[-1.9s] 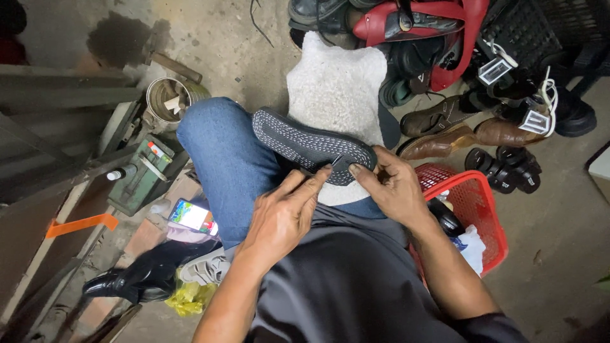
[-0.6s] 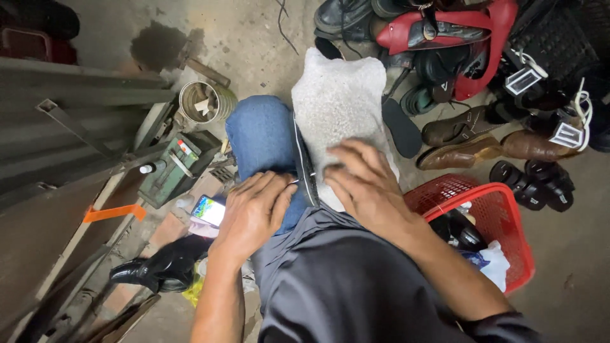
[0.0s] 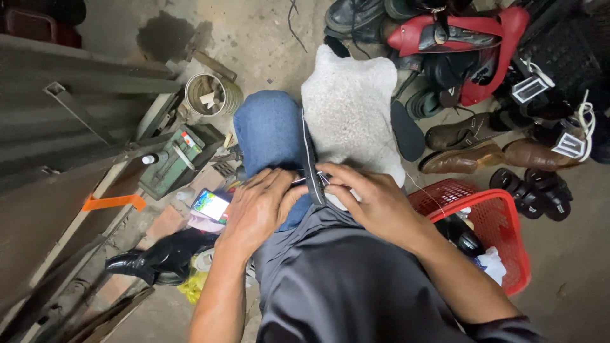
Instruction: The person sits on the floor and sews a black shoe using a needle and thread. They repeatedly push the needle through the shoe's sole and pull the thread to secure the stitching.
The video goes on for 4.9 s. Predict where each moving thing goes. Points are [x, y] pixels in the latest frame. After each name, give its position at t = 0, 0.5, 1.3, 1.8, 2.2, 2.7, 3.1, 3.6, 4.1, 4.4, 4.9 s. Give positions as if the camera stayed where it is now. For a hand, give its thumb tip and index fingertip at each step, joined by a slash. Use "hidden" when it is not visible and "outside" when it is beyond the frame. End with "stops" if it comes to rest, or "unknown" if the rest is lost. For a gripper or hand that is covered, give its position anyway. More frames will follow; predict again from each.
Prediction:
black shoe sole with white stitching: [311, 162] [304, 164] [321, 158] [323, 156] [324, 155] [312, 160] [316, 162] [341, 148] [338, 145] stops
sewing awl needle: [297, 180] [276, 196] [296, 181] [301, 192] [320, 175] [214, 216] [263, 192] [322, 162] [347, 164] [350, 163] [343, 166]
white thread: [322, 178] [296, 184] [322, 173] [323, 176] [319, 166] [298, 181] [311, 183] [334, 155] [364, 155] stops
left hand: [310, 187]/[296, 186] [290, 196]/[278, 205] [307, 167]/[315, 171] [314, 183]/[309, 204] [319, 174]/[322, 171] [233, 214]/[237, 214] [305, 195]/[311, 182] [314, 178]/[320, 162] [341, 183]/[354, 172] [342, 181]/[356, 170] [323, 188]/[349, 171]
right hand: [331, 184]/[320, 162] [348, 205]/[349, 217] [338, 193]/[344, 164] [343, 189]/[348, 162] [342, 189]/[349, 164] [383, 163]/[384, 179] [321, 209]/[328, 164] [381, 170]/[389, 171] [383, 169]/[389, 175] [383, 168]/[390, 174] [367, 172]/[386, 183]

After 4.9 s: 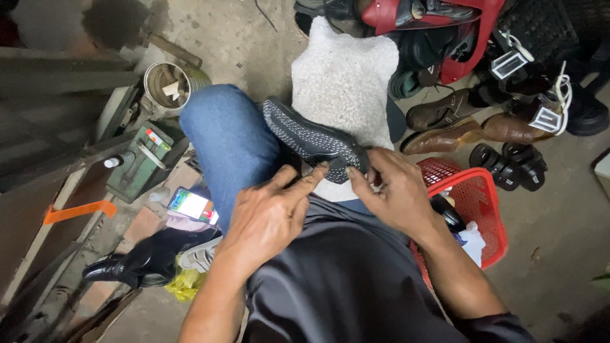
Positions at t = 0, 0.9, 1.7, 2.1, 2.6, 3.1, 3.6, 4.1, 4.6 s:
black shoe sole with white stitching: [315, 142] [286, 158] [287, 158] [285, 159] [281, 160] [288, 157] [290, 154] [307, 144] [306, 143]
sewing awl needle: [322, 167] hidden hidden hidden [264, 182] [248, 199] [261, 206] [287, 176] [268, 189]
white thread: [343, 154] [343, 154] [301, 167] [298, 169] [294, 177] [272, 184] [283, 179] [303, 164] [302, 166]
left hand: [302, 193]/[329, 172] [270, 179]/[281, 175] [274, 176]/[277, 183] [273, 179]/[275, 187] [276, 187]/[267, 185] [266, 195]/[256, 202] [281, 192]/[284, 191] [295, 164]/[295, 170] [288, 183]/[288, 186]
right hand: [348, 169]/[369, 180] [307, 167]/[298, 151] [313, 184]/[304, 163] [316, 197]/[309, 198] [303, 188]/[288, 158] [328, 211]/[331, 221] [294, 194]/[298, 157] [326, 177]/[341, 184] [325, 174]/[346, 183]

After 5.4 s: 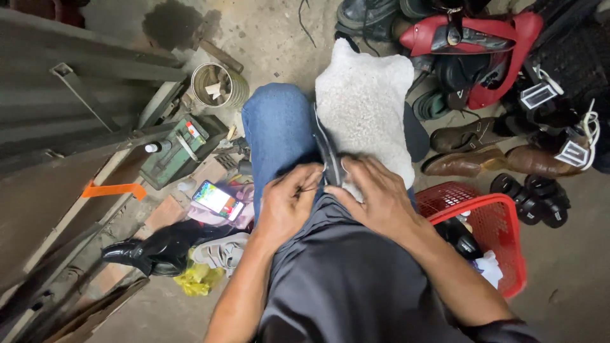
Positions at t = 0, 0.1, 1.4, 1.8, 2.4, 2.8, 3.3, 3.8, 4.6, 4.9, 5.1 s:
black shoe sole with white stitching: [327, 151] [331, 149] [362, 144] [344, 145] [322, 155] [324, 158] [320, 164] [322, 163] [330, 157] [337, 154] [339, 151]
sewing awl needle: [303, 189] [311, 182] [381, 146] hidden hidden hidden [300, 164] [270, 176] [296, 177] [306, 180] [311, 184]
white thread: [323, 169] [326, 168] [391, 142] [377, 144] [355, 148] [341, 150] [335, 159] [304, 160] [319, 156] [329, 155] [334, 154]
left hand: [319, 178]/[326, 174] [321, 174]/[329, 169] [360, 168]/[382, 156] [327, 159]/[341, 157] [307, 158]/[312, 154] [314, 162]/[313, 163] [312, 173]/[299, 167] [291, 174]/[282, 145] [316, 171]/[315, 151] [326, 171]/[329, 165] [334, 175]/[337, 174]
right hand: [331, 187]/[339, 163] [337, 184]/[348, 177] [400, 160]/[408, 167] [349, 160]/[364, 162] [347, 152]/[347, 128] [354, 159]/[341, 151] [350, 170]/[339, 144] [351, 182]/[337, 185] [330, 179]/[341, 138] [342, 177]/[348, 135] [344, 176]/[352, 134]

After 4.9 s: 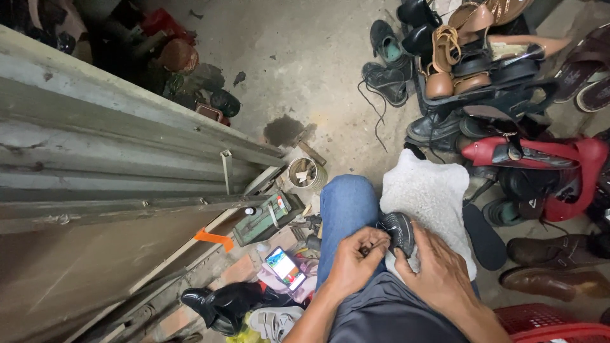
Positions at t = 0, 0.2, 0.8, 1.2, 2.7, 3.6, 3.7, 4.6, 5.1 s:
black shoe sole with white stitching: [397, 233] [399, 232] [401, 233] [402, 232] [417, 228] [419, 231] [421, 231] [414, 229] [414, 230]
sewing awl needle: [368, 249] [372, 252] [373, 250] [372, 260] [397, 249] [391, 232] [380, 230] [406, 240] [395, 237]
white thread: [389, 230] [393, 229] [397, 235] [400, 237] [425, 235] [416, 225] [417, 225] [420, 228] [421, 230]
left hand: [385, 244]/[389, 240] [392, 248]/[395, 247] [393, 244]/[394, 246] [387, 267]/[391, 268] [420, 250]/[417, 248] [398, 226]/[402, 225] [398, 225]/[400, 224] [408, 233]/[400, 240] [408, 237]/[407, 250]
right hand: [400, 255]/[408, 219] [403, 255]/[412, 219] [406, 256]/[415, 224] [408, 255]/[418, 225] [442, 247]/[450, 255] [439, 248]/[445, 244] [440, 246]/[444, 248] [432, 250]/[445, 242] [432, 249]/[442, 243]

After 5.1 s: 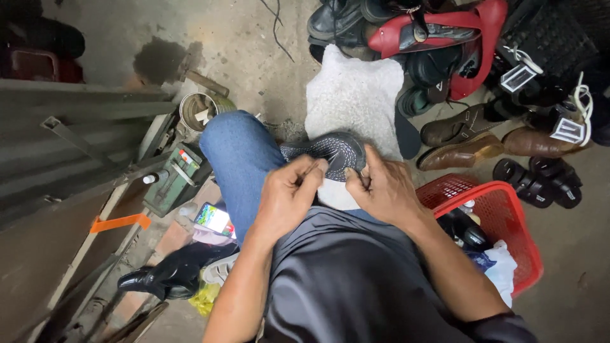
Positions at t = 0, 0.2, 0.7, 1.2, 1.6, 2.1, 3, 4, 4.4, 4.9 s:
black shoe sole with white stitching: [329, 155] [329, 155] [329, 155] [335, 156] [334, 154] [321, 158] [287, 171] [325, 156] [326, 150] [327, 150]
sewing awl needle: [307, 173] [313, 168] [315, 171] [297, 170] [313, 172] [285, 188] [282, 196] [324, 166] [340, 149] [345, 148]
white thread: [332, 159] [329, 156] [335, 157] [326, 154] [330, 159] [326, 161] [321, 164] [332, 158] [347, 144] hidden
left hand: [321, 169]/[323, 183] [317, 159]/[314, 173] [326, 164]/[318, 175] [322, 156]/[314, 171] [318, 168]/[326, 164] [305, 181]/[311, 181] [289, 179]/[290, 172] [326, 174]/[327, 148] [325, 176]/[337, 155] [329, 172]/[347, 158]
right hand: [350, 170]/[359, 161] [349, 169]/[358, 158] [352, 170]/[357, 161] [351, 171]/[356, 161] [352, 170]/[357, 162] [331, 178]/[338, 155] [332, 170]/[343, 184] [351, 168]/[363, 172] [370, 150]/[383, 161] [368, 154]/[381, 161]

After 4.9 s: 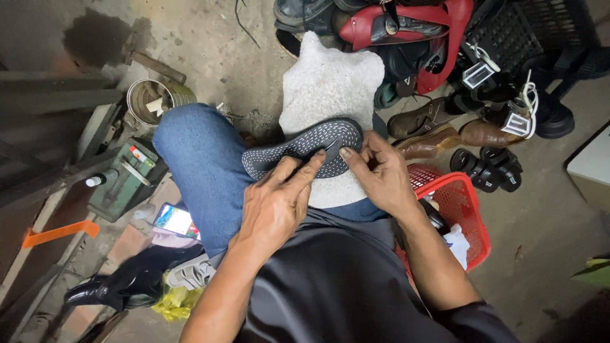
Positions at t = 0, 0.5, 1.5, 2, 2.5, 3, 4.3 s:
black shoe sole with white stitching: [305, 152] [303, 155] [262, 167] [260, 170] [260, 170] [277, 161] [296, 149]
sewing awl needle: [324, 150] hidden hidden [202, 180] [217, 197] [231, 178] [282, 152]
white thread: hidden hidden [266, 156] [255, 160] [247, 162] [263, 157] [287, 144]
left hand: [308, 176]/[327, 160] [277, 183]/[302, 169] [250, 166]/[252, 167] [233, 176]/[202, 189] [234, 186]/[232, 199] [243, 159]/[253, 156] [284, 145]/[288, 140]
right hand: [345, 153]/[358, 159] [317, 158]/[326, 159] [299, 180]/[291, 184] [289, 164]/[281, 141] [321, 187]/[314, 195] [285, 181]/[296, 150] [310, 155]/[322, 163]

